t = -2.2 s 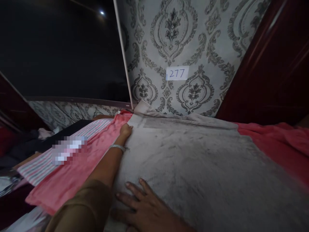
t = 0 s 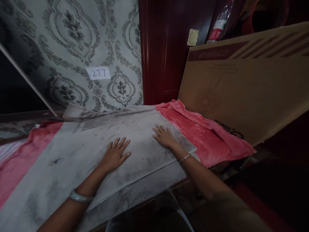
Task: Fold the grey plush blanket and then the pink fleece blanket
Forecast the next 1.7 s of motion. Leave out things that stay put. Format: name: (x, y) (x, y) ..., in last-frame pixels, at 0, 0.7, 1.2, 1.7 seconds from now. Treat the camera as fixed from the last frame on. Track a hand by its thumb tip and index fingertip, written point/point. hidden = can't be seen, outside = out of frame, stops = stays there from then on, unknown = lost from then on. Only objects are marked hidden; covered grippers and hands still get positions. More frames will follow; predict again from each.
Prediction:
left hand: (129, 153)/(130, 141) (174, 147)/(170, 136) (128, 160)/(120, 148) (102, 156)/(95, 145)
right hand: (153, 136)/(152, 129) (171, 132)/(165, 126) (171, 132)/(165, 127) (164, 126)/(162, 122)

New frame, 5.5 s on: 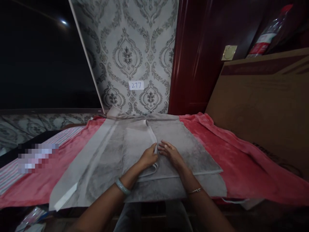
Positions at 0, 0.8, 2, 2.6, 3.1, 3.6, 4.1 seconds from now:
left hand: (156, 155)/(158, 144) (134, 129)/(137, 124) (150, 125)/(149, 126) (151, 125)/(150, 126) (153, 128)/(151, 125) (155, 128)/(153, 123) (165, 161)/(166, 150)
right hand: (164, 144)/(160, 141) (158, 157)/(159, 144) (159, 161)/(161, 168) (166, 167)/(166, 166) (151, 173)/(152, 158) (199, 182)/(197, 168) (218, 174)/(221, 172)

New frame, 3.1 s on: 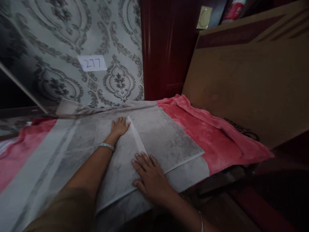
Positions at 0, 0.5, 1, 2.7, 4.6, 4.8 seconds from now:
grey plush blanket: (139, 143) (139, 143) (139, 143) (125, 146) (119, 153) (120, 150)
left hand: (128, 122)/(125, 118) (130, 122)/(127, 116) (147, 161)/(147, 145) (111, 122)/(110, 119) unknown
right hand: (132, 183)/(130, 162) (187, 180)/(182, 161) (203, 161)/(204, 158) (126, 178)/(109, 169) (110, 179)/(108, 161) (110, 180)/(108, 160)

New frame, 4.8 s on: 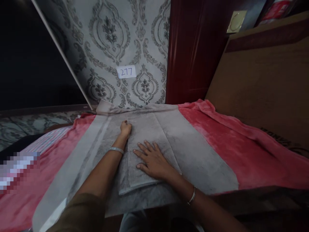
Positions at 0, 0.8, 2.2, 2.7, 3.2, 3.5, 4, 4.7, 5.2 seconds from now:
right hand: (136, 167)/(134, 151) (140, 121)/(138, 114) unknown

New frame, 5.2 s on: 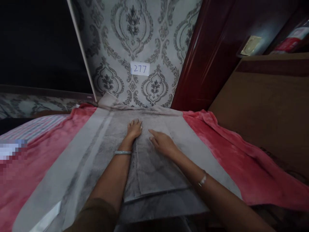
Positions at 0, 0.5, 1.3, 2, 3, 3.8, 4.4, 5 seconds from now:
grey plush blanket: (153, 151) (153, 151) (153, 151) (153, 151) (153, 151) (158, 153) (159, 153) (165, 155)
left hand: (141, 127)/(142, 122) (143, 128)/(142, 122) (147, 141)/(141, 132) unknown
right hand: (150, 138)/(148, 131) (147, 129)/(147, 124) (147, 129)/(147, 125) (148, 128)/(148, 123) (177, 159)/(172, 149) (185, 172)/(177, 156) (182, 172)/(175, 158) (189, 164)/(183, 158)

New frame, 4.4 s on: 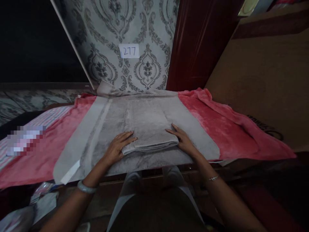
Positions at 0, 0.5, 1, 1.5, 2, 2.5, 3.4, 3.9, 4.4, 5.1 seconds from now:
grey plush blanket: (148, 125) (147, 120) (168, 109) hidden outside outside outside outside outside hidden
left hand: (131, 148)/(136, 139) (128, 135)/(132, 129) (135, 95)/(129, 90) outside unknown
right hand: (171, 140)/(166, 131) (173, 130)/(169, 127) (193, 136)/(187, 119) unknown

